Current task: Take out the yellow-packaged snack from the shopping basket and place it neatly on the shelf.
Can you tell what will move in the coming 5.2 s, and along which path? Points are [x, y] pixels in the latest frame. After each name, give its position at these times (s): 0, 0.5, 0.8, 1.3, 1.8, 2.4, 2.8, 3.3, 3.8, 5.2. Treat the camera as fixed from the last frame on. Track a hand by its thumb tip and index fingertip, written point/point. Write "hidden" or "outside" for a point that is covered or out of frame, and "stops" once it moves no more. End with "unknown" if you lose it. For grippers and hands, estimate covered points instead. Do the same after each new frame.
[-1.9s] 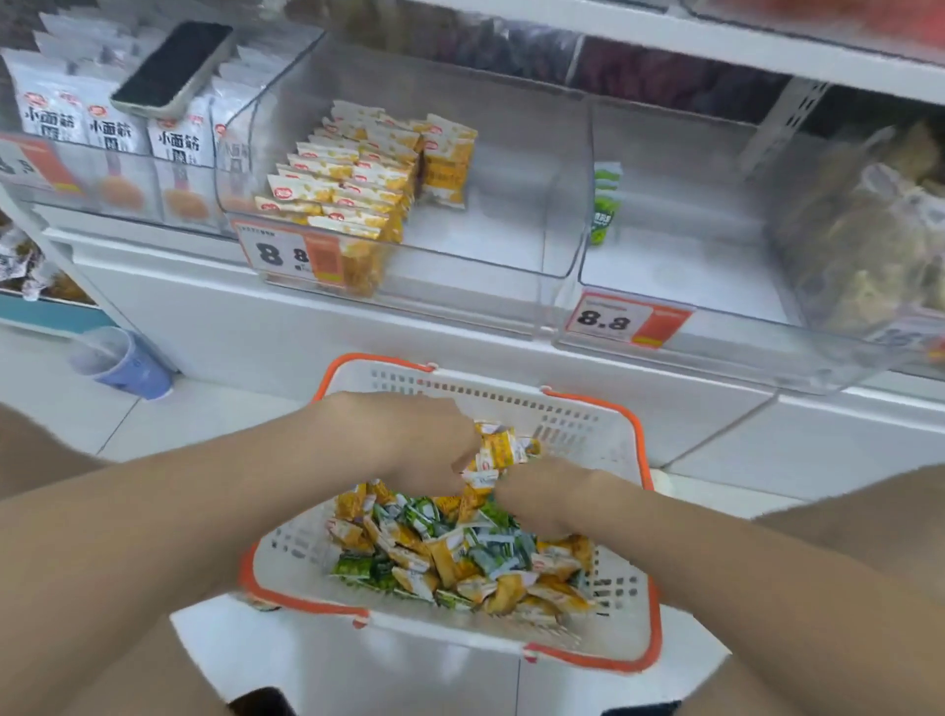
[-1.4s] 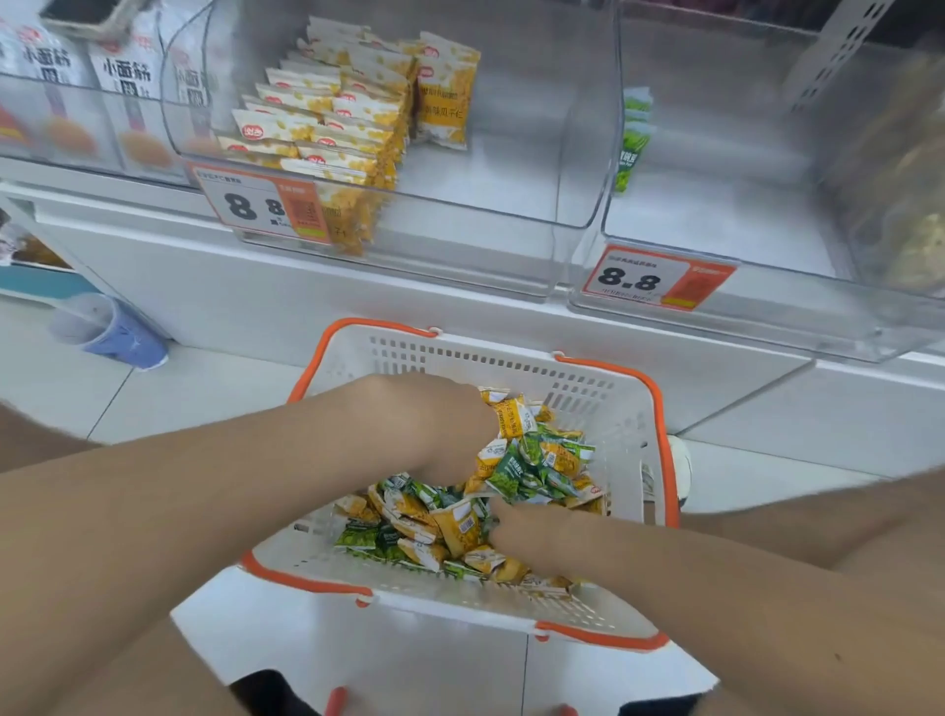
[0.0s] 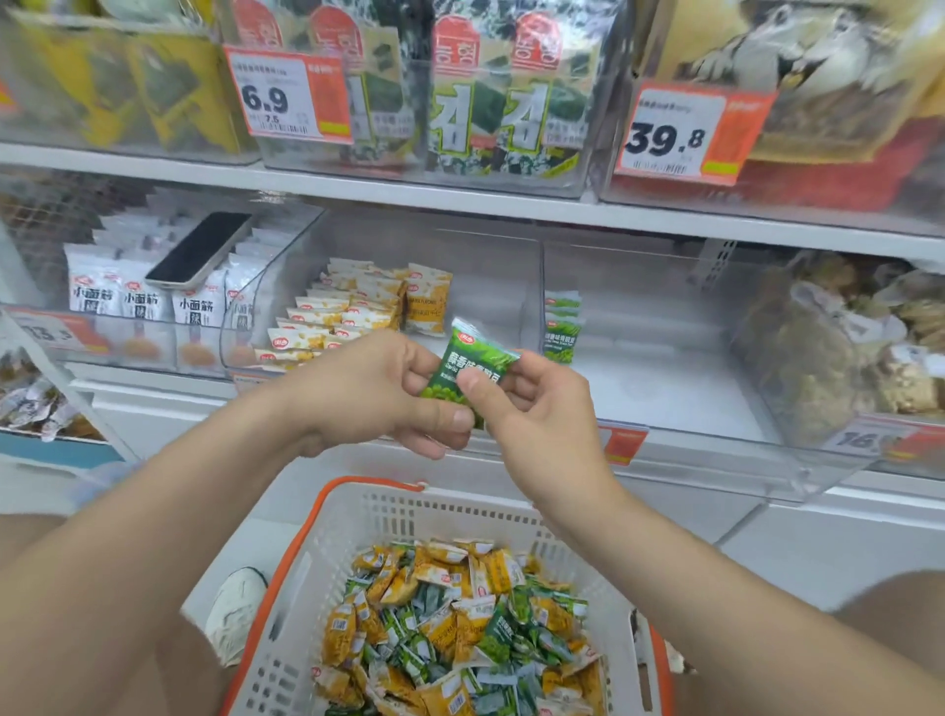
green snack packet: [470, 368] [592, 310] [573, 352] [556, 345] [587, 355] stops
green snack packet: hidden hidden hidden hidden hidden hidden hidden [521, 581] [553, 524] [556, 347]
left hand: [467, 424]/[478, 409] [520, 360]/[518, 349] [560, 366]/[534, 331] [555, 368]/[538, 331] [560, 454]/[535, 466] [494, 606]/[485, 615] [495, 630]/[486, 633] [503, 593]/[500, 570] [546, 541]/[530, 513] [556, 383]/[540, 326]
right hand: [467, 377]/[467, 369] [590, 307]/[608, 325] [564, 351]/[586, 343] [559, 341]/[573, 355] [602, 352]/[577, 349] [583, 593]/[576, 594] [577, 582]/[570, 584] [569, 537]/[566, 542] [572, 517]/[560, 505] [548, 342]/[588, 329]

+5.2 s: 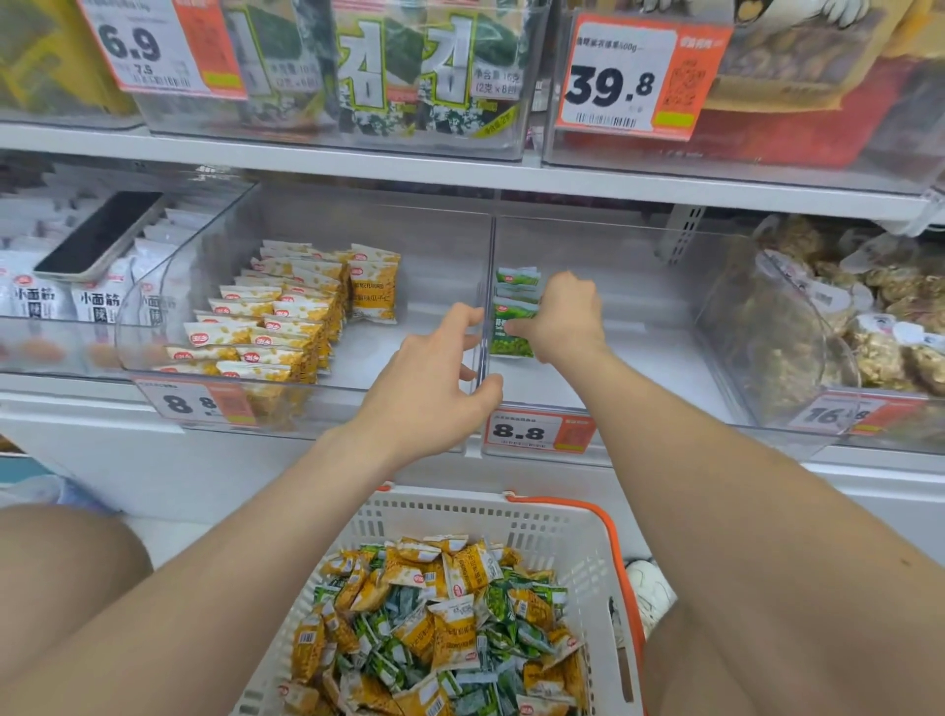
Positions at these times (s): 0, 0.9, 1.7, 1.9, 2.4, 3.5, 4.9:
green snack packet: hidden hidden hidden hidden hidden [500, 404] [513, 350]
left hand: [503, 372]/[486, 309] [503, 373]/[489, 308] [487, 534]/[466, 540] [471, 586]/[461, 596] [487, 609]/[498, 599] [482, 430]/[491, 431] [498, 377]/[480, 332]
right hand: [504, 326]/[546, 309] [500, 346]/[532, 320] [520, 511]/[526, 520] [542, 575]/[546, 589] [535, 565]/[537, 563] [504, 403]/[531, 431] [504, 351]/[543, 352]

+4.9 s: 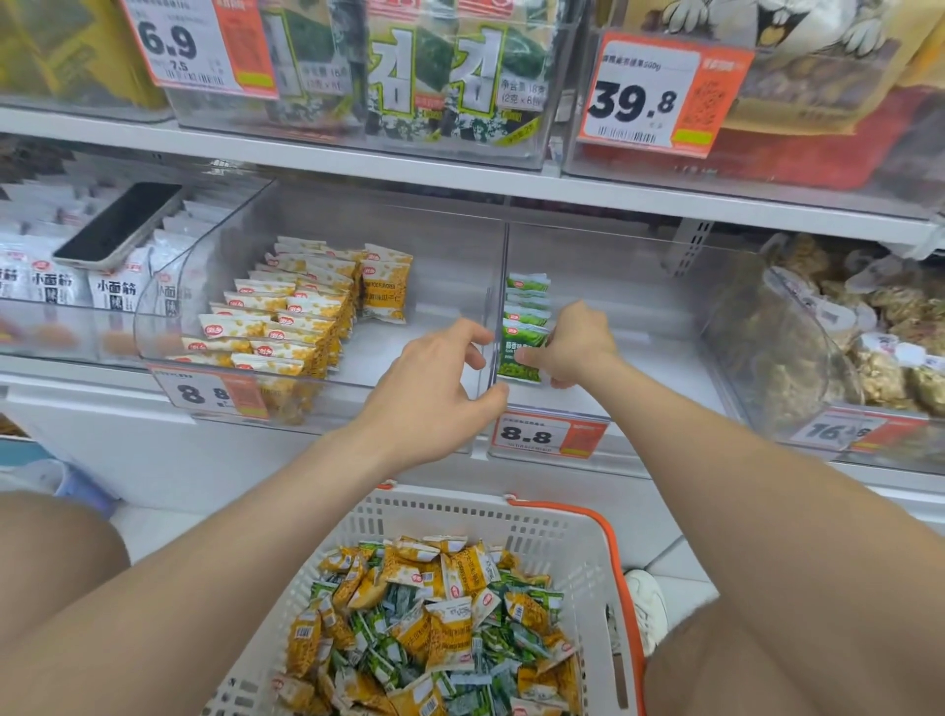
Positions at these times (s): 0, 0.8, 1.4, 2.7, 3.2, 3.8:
yellow snack packet: hidden hidden hidden [394, 437] [389, 351] [379, 316]
left hand: [510, 381]/[492, 335] [466, 467]/[436, 471] [341, 714]/[355, 690] [345, 475]/[404, 448] [386, 406]/[398, 390] [319, 356]/[309, 296]
right hand: [513, 355]/[551, 358] [528, 412]/[519, 425] [454, 623]/[458, 627] [393, 446]/[412, 446] [376, 376]/[388, 354] [383, 318]/[394, 300]

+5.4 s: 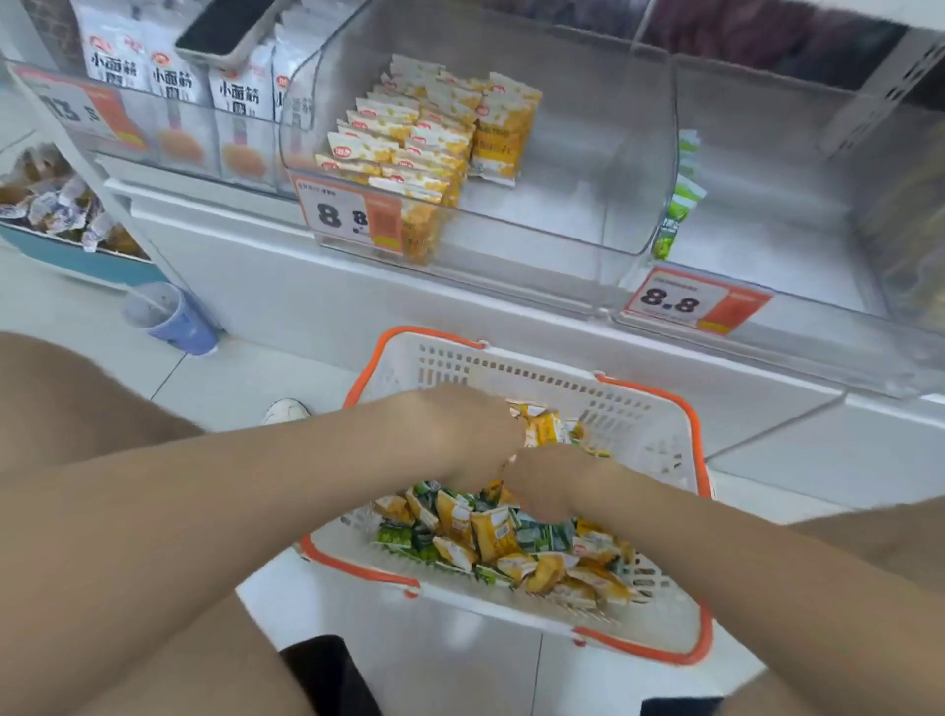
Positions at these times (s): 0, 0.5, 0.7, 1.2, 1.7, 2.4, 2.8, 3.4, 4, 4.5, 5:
yellow snack packet: hidden hidden hidden [472, 383] [480, 223] [507, 166] [511, 154] [493, 140] [498, 147] stops
right hand: [532, 489]/[529, 494] [479, 552]/[460, 544] unknown

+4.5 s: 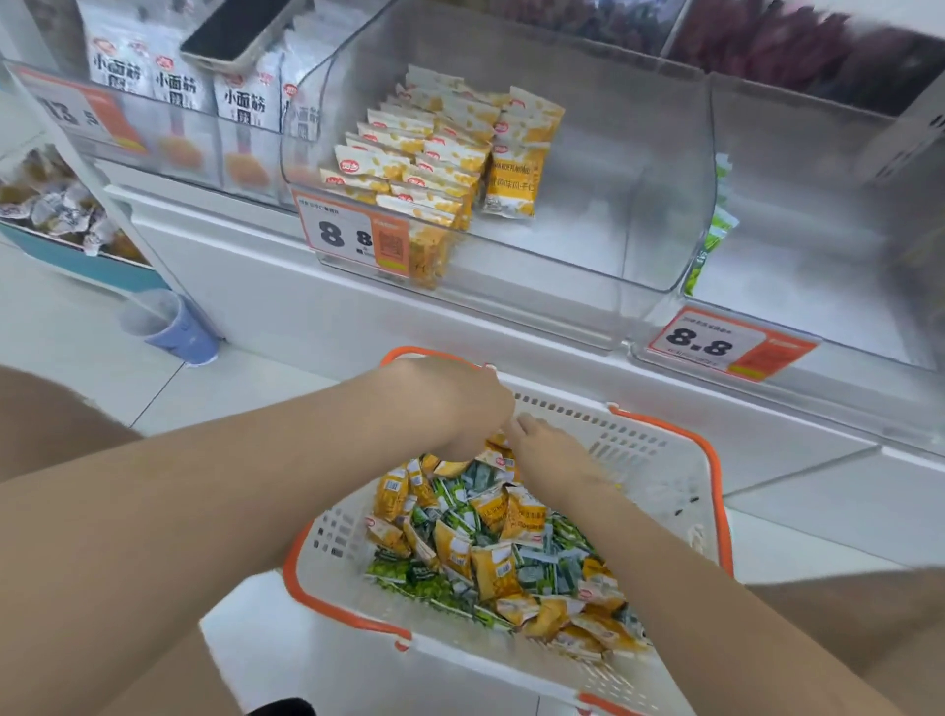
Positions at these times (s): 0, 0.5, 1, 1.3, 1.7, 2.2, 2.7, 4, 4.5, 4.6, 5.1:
yellow snack packet: hidden hidden [462, 339] [488, 226] [509, 215] [514, 209] [538, 177] [510, 183] stops
left hand: [472, 423]/[465, 434] [461, 409]/[459, 417] [456, 397]/[464, 321] [489, 233]/[485, 233] [482, 255]/[476, 182] [494, 234]/[499, 171] [448, 195]/[449, 191] [447, 197]/[448, 195] [443, 398]/[423, 389] [447, 426]/[429, 424] [439, 418]/[438, 421]
right hand: [532, 455]/[504, 423] [502, 442]/[490, 430] [486, 326]/[474, 338] [559, 199]/[539, 240] [516, 227]/[512, 204] [510, 220]/[512, 201] [509, 170]/[551, 182] [519, 204]/[548, 164] [498, 379]/[491, 387] [503, 422]/[498, 426] [489, 474]/[474, 449]

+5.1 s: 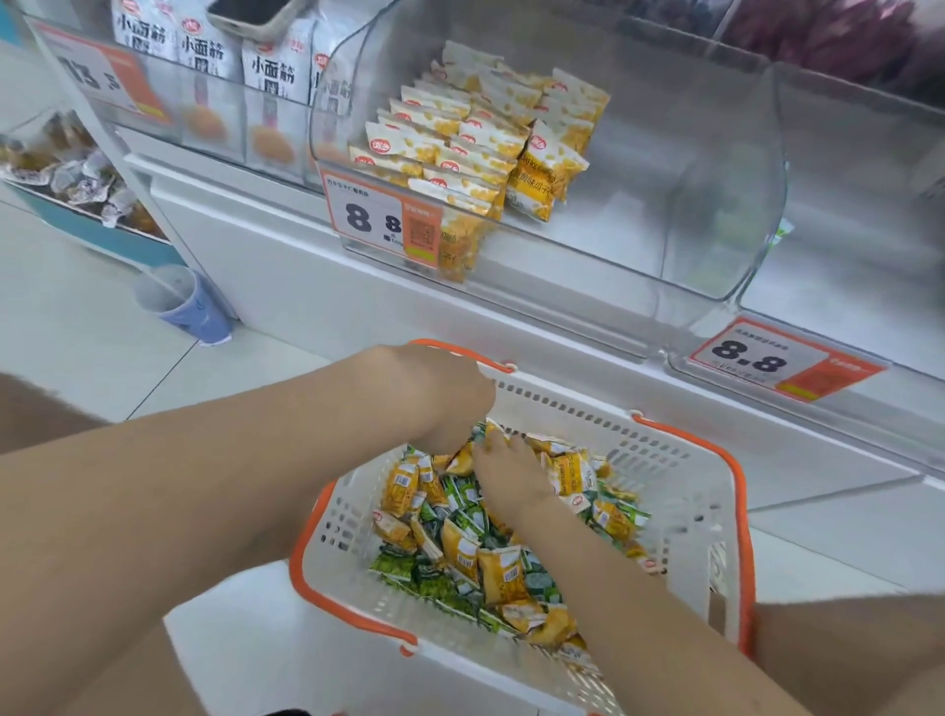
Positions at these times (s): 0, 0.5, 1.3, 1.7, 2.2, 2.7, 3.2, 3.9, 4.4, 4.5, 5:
yellow snack packet: hidden [473, 427] [549, 221] [602, 135] [539, 174] [538, 177] stops
yellow snack packet: hidden hidden hidden hidden hidden hidden hidden hidden [457, 402] [463, 384] [519, 256]
left hand: [459, 418]/[457, 420] [444, 418]/[454, 385] [530, 274]/[521, 250] [503, 200]/[490, 153] [492, 187]/[469, 198] [488, 189]/[470, 180] [441, 399]/[411, 398] [405, 402]/[395, 412] [406, 424]/[436, 365] [445, 434]/[461, 346] [491, 313]/[461, 264]
right hand: [503, 475]/[487, 448] [494, 406]/[487, 411] [568, 175]/[567, 229] [569, 127]/[588, 168] [517, 169]/[569, 159] [530, 191]/[590, 150] [514, 350]/[490, 363] [462, 471]/[453, 466] [473, 362]/[478, 356] [482, 335]/[491, 318] [534, 246]/[558, 203]

